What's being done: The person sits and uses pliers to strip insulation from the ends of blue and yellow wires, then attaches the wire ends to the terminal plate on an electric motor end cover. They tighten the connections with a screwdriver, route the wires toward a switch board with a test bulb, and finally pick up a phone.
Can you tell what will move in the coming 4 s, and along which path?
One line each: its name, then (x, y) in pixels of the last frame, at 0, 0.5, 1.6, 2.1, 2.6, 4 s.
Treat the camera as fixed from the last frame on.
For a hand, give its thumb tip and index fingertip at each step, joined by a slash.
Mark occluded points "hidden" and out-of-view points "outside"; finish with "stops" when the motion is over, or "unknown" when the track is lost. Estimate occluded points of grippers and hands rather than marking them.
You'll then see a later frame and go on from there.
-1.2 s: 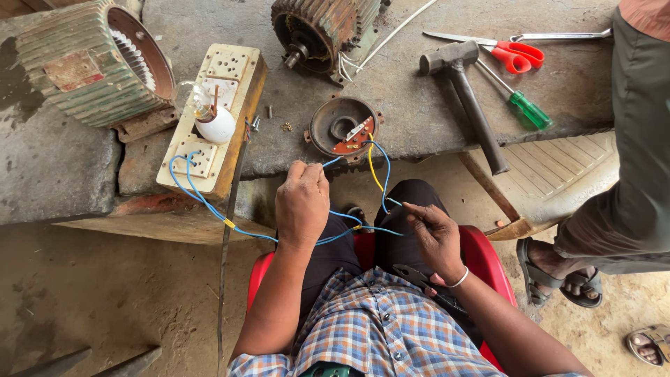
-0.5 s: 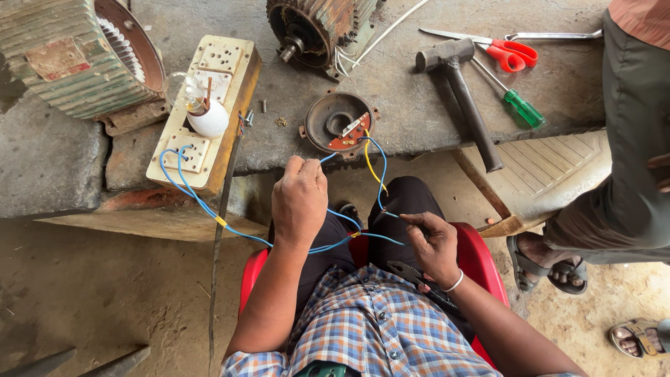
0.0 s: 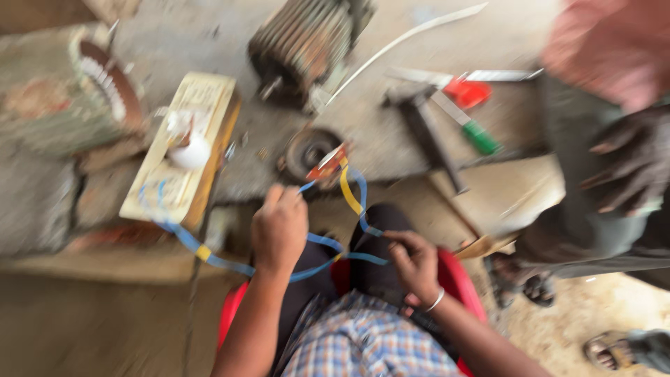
cream switch board with test bulb: (181, 150) (181, 150) (181, 150) (181, 150) (181, 150) (208, 142)
blue test wires with yellow tape: (251, 271) (250, 246) (274, 236) (271, 239) (296, 238) (425, 226)
left hand: (298, 196)/(297, 197) (300, 200)/(298, 193) (378, 254)/(374, 242) (354, 241)/(353, 238) (188, 169)/(179, 156) (188, 186)/(180, 184)
right hand: (392, 244)/(385, 236) (408, 240)/(404, 228) (394, 242)/(393, 239) (391, 226)/(385, 225) (401, 226)/(395, 227) (532, 197)/(520, 207)

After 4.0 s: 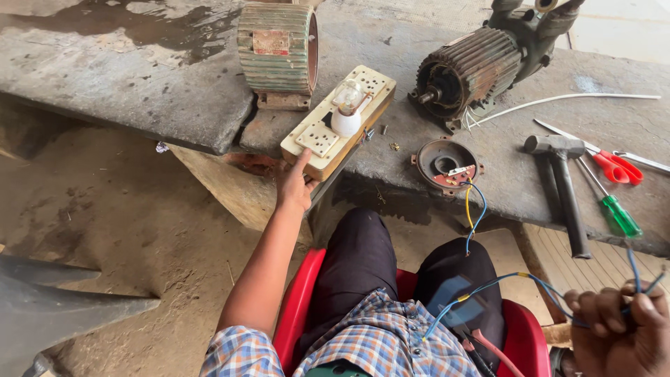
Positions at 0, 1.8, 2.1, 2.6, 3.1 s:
cream switch board with test bulb: (340, 120) (187, 75) (183, 67) stops
blue test wires with yellow tape: (502, 278) hidden (486, 266) (410, 165) (243, 54)
left hand: (307, 149)/(298, 146) (137, 91)/(135, 102) (416, 285)/(416, 212) (287, 166)/(308, 169) outside

